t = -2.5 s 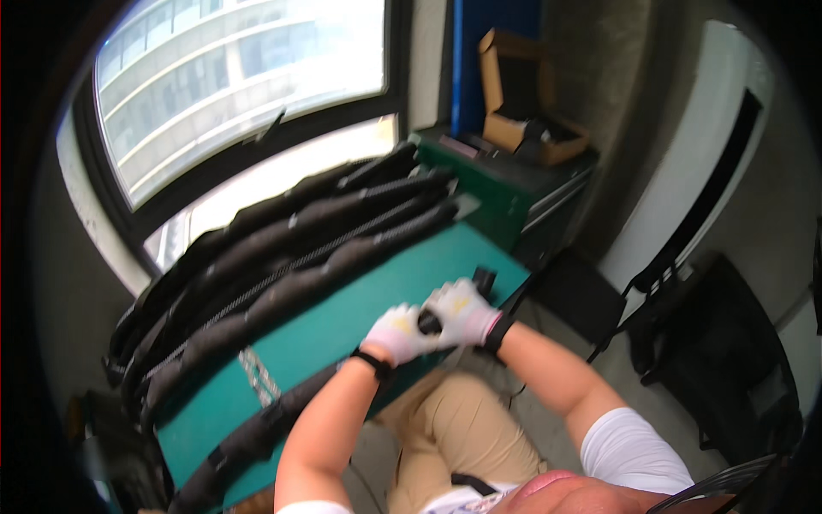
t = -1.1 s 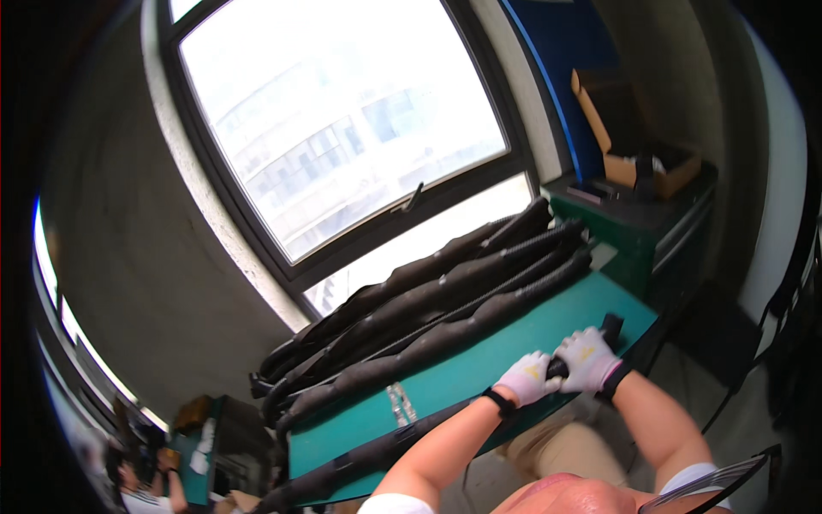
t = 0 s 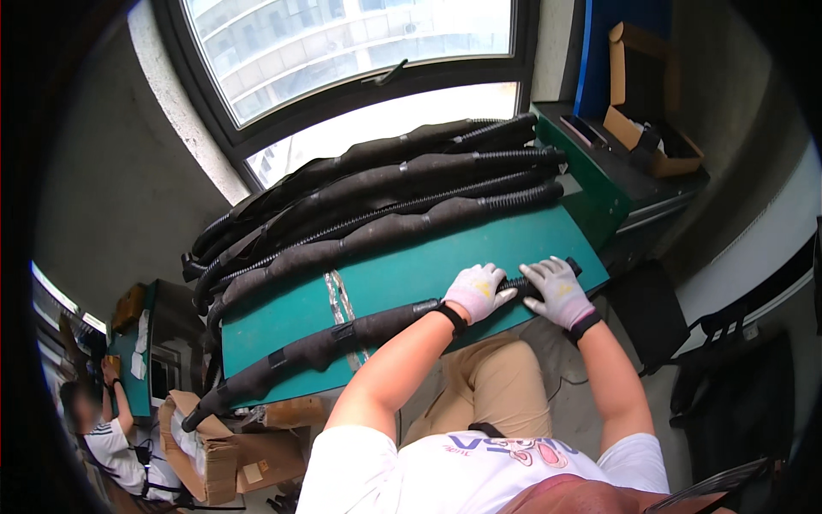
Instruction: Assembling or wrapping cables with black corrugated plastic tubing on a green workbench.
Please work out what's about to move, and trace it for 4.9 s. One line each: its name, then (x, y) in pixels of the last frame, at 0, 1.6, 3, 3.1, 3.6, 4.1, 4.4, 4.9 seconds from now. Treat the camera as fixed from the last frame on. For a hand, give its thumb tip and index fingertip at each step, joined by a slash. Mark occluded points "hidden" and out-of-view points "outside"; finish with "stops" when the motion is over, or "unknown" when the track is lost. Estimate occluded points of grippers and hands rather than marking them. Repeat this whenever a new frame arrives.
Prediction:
left hand: (513, 292)/(499, 279) (514, 295)/(508, 272) (522, 297)/(510, 276) (522, 298)/(510, 279) (523, 297)/(514, 278) (525, 291)/(512, 276) (526, 274)/(516, 270) (518, 272)/(511, 269)
right hand: (527, 299)/(525, 265) (534, 292)/(533, 264) (533, 287)/(532, 272) (537, 295)/(532, 270) (540, 292)/(534, 270) (537, 281)/(533, 269) (539, 289)/(533, 266) (524, 281)/(529, 272)

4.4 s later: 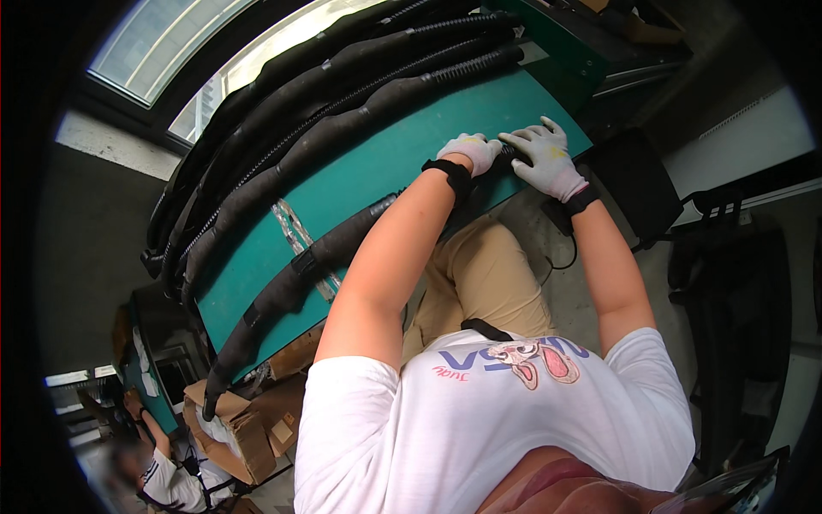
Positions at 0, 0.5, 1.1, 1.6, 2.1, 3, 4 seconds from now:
left hand: (497, 147)/(484, 144) (487, 146)/(479, 143) (493, 174)/(476, 150) (492, 170)/(472, 148) (499, 170)/(477, 151) (489, 138)/(472, 142) (506, 165)/(492, 143)
right hand: (514, 162)/(503, 137) (495, 155)/(500, 144) (507, 154)/(501, 136) (514, 158)/(506, 132) (507, 143)/(505, 139) (517, 159)/(505, 129) (521, 164)/(516, 137)

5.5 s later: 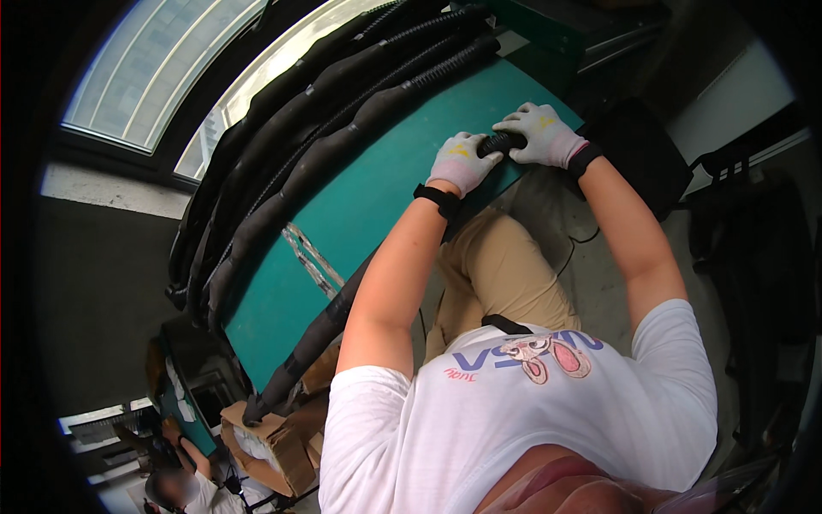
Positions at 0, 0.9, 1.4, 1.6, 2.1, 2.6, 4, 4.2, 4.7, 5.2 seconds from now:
black corrugated hose with fabric sleeve: (352, 288) (356, 289) (362, 283) (364, 281) (362, 281) (365, 289) (372, 275) stops
left hand: (499, 156)/(485, 140) (501, 156)/(488, 135) (502, 162)/(489, 141) (506, 162)/(488, 140) (504, 160)/(484, 141) (482, 191)/(464, 161) (491, 163)/(475, 147) stops
right hand: (512, 151)/(497, 128) (517, 149)/(505, 129) (502, 132)/(505, 130) (503, 133)/(504, 130) (512, 156)/(504, 134) (517, 156)/(503, 135) (495, 130)/(503, 129) (505, 145)/(498, 134) (505, 156)/(498, 132) (505, 148)/(496, 135)

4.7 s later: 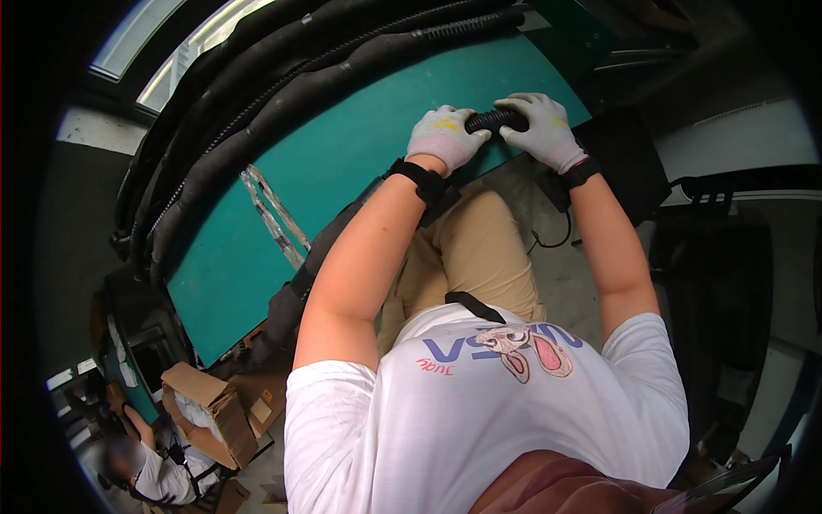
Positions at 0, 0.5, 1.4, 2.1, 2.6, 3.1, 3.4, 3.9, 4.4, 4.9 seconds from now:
black corrugated hose with fabric sleeve: (337, 231) (336, 231) (334, 236) (333, 234) (336, 233) (336, 232) (337, 233) (328, 250) (361, 226) (349, 229)
left hand: (487, 132)/(472, 115) (488, 133)/(473, 116) (489, 132)/(469, 116) (487, 129)/(469, 115) (490, 132)/(471, 116) (485, 136)/(457, 113) (488, 137)/(461, 117) (455, 168)/(432, 122) (268, 347)/(297, 337) (222, 389)/(222, 364)
right hand: (504, 130)/(501, 104) (505, 123)/(497, 107) (496, 110)/(491, 107) (499, 127)/(491, 102) (490, 109)/(486, 102) (482, 108)/(481, 108) (493, 119)/(483, 110) (497, 130)/(482, 106) (508, 131)/(496, 105) (500, 130)/(494, 99)

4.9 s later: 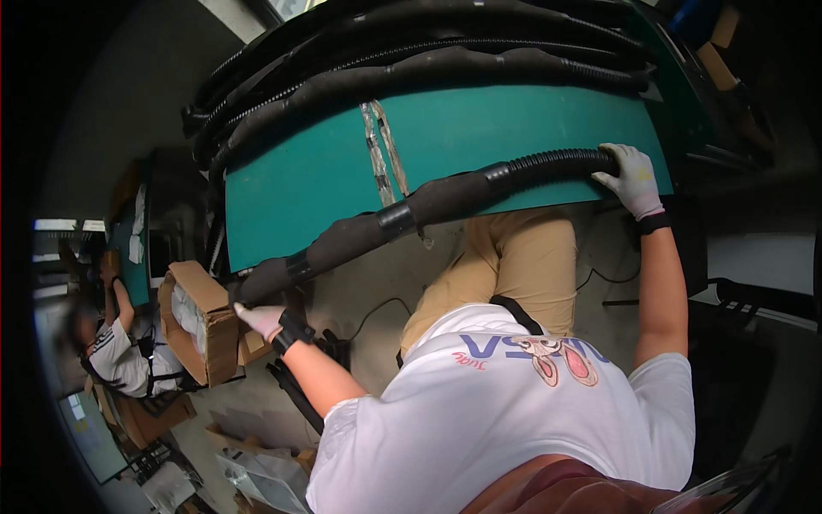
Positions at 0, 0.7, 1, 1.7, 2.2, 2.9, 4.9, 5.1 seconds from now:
black corrugated hose with fabric sleeve: (443, 199) (427, 138) (420, 138) (416, 140) (414, 139) (412, 140) (451, 161) (441, 157)
left hand: (233, 300)/(243, 277) (197, 205)/(210, 203) (469, 112)/(453, 72) (573, 139)/(572, 127) (580, 152)/(574, 129) (579, 131)/(564, 125) (599, 186)/(603, 159) (592, 189)/(608, 163)
right hand: (598, 173)/(604, 145) (586, 154)/(593, 131) (582, 154)/(593, 131) (583, 151)/(592, 133) (588, 131)/(591, 133) (586, 161)/(592, 131) (644, 201)/(649, 163) (633, 189)/(647, 163)

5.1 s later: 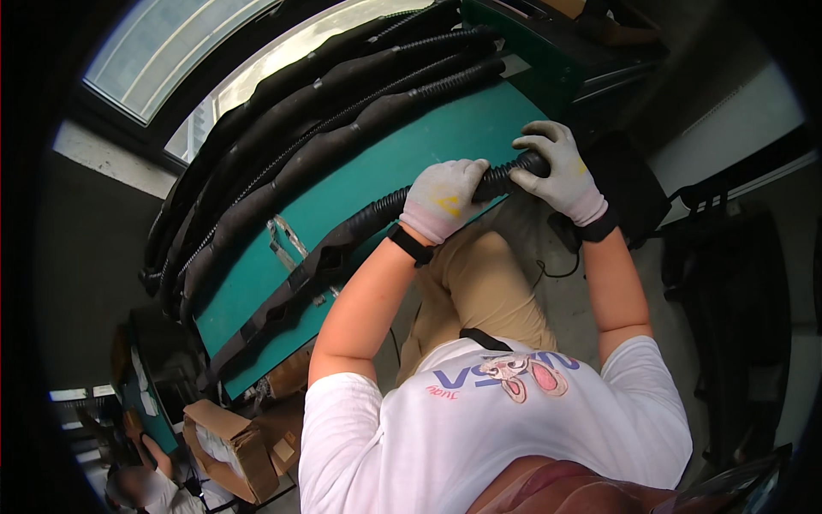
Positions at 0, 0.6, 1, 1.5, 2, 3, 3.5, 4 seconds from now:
black corrugated hose with fabric sleeve: (337, 244) (340, 253) (339, 269) (334, 270) (358, 254) (338, 261) (331, 257) (308, 244)
left hand: (485, 197)/(485, 165) (437, 220)/(421, 188) (415, 233)/(389, 198) (382, 263)/(352, 228) (377, 263)/(353, 235) (372, 261)/(349, 234) (367, 259)/(343, 234) (357, 211)/(339, 170)
right hand: (519, 175)/(519, 142) (527, 185)/(539, 148) (513, 161)/(521, 143) (473, 187)/(477, 169) (391, 276)/(388, 215) (513, 144)/(506, 146) (508, 123)/(508, 142) (484, 149)/(501, 148)

